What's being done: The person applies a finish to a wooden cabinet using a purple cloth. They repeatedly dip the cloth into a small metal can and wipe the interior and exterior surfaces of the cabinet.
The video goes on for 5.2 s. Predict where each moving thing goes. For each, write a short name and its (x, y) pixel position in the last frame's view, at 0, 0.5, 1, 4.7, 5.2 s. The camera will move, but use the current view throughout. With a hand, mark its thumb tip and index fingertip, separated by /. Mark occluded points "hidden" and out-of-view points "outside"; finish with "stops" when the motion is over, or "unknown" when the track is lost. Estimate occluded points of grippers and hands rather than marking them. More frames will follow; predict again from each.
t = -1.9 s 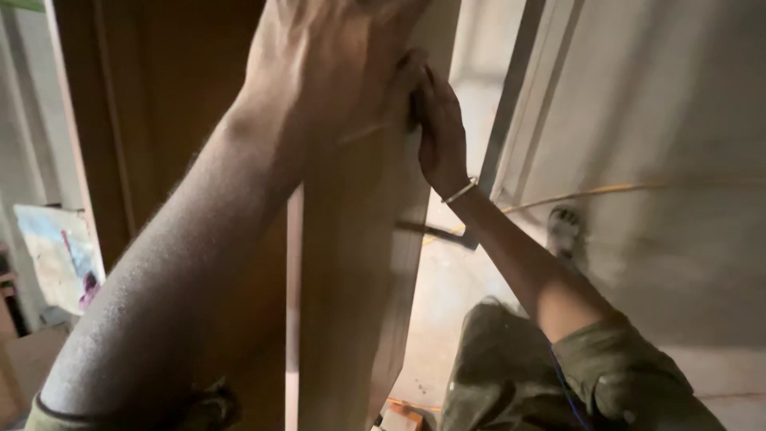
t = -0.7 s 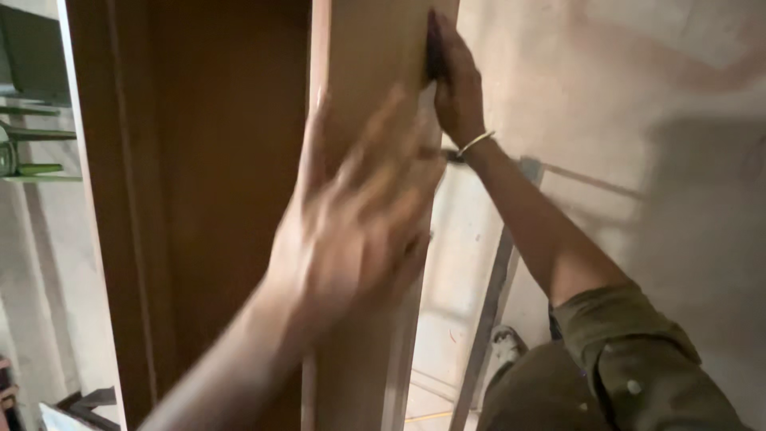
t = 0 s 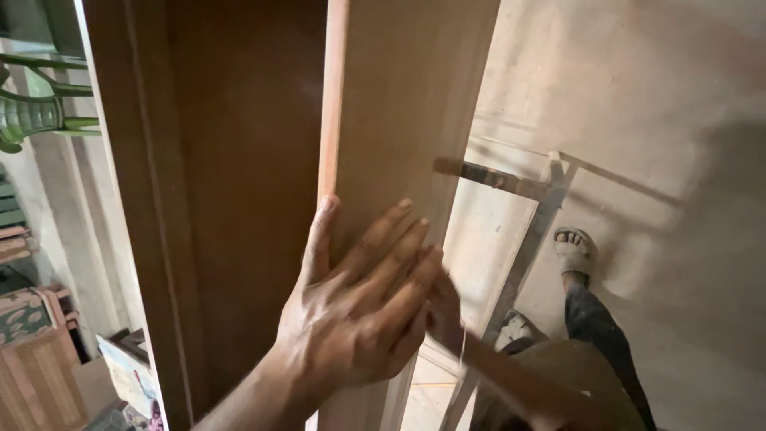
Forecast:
purple cloth: hidden hidden (403, 352) (382, 424) (421, 233)
left hand: (421, 298)/(429, 252) (416, 313)/(428, 264) unknown

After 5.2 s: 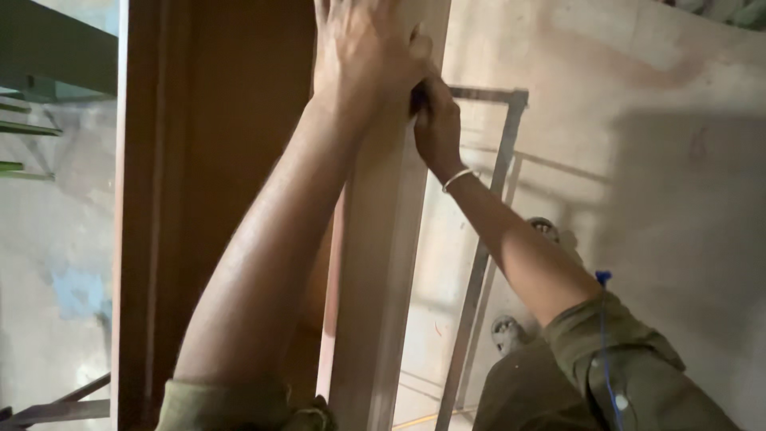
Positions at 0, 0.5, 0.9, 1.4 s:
left hand: (424, 38)/outside (421, 1)/outside (418, 8)/outside (407, 2)/outside

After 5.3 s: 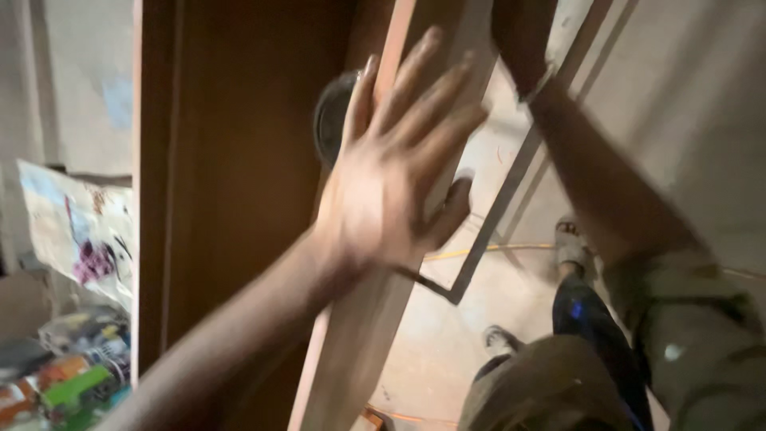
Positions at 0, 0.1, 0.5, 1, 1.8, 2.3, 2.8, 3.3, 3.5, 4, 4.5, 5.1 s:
purple cloth: hidden hidden (361, 356) outside outside outside (464, 268) (437, 229) (420, 249) outside outside outside
small open metal can: (335, 120) (335, 120) (335, 120) (335, 120) (335, 120) (335, 120) (335, 120) (333, 131) (277, 175) outside outside outside
left hand: (464, 179)/(484, 101) (417, 220)/(417, 144) outside/(286, 413) (333, 410)/(311, 380) unknown

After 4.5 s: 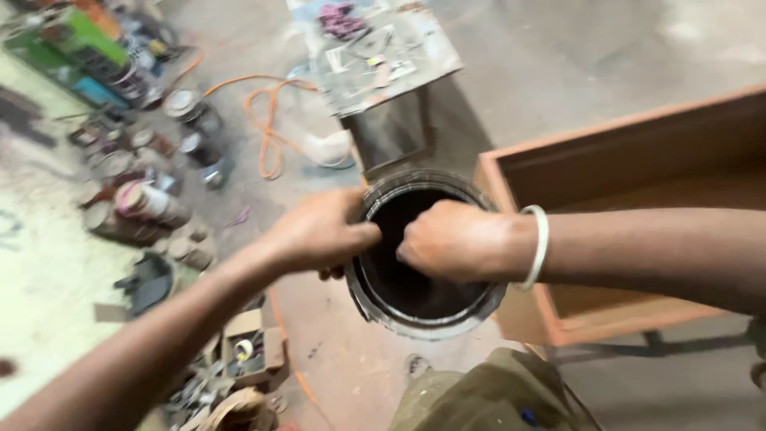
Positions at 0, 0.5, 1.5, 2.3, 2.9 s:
purple cloth: (553, 221) (318, 254) (237, 85) outside outside
small open metal can: (427, 257) (297, 241) (233, 93) outside outside
left hand: (371, 232)/(379, 225) (282, 241)/(287, 241) (231, 116)/(229, 120) (188, 6)/(181, 8) outside
right hand: (430, 262)/(431, 257) (319, 239)/(309, 243) (230, 79)/(228, 86) outside outside

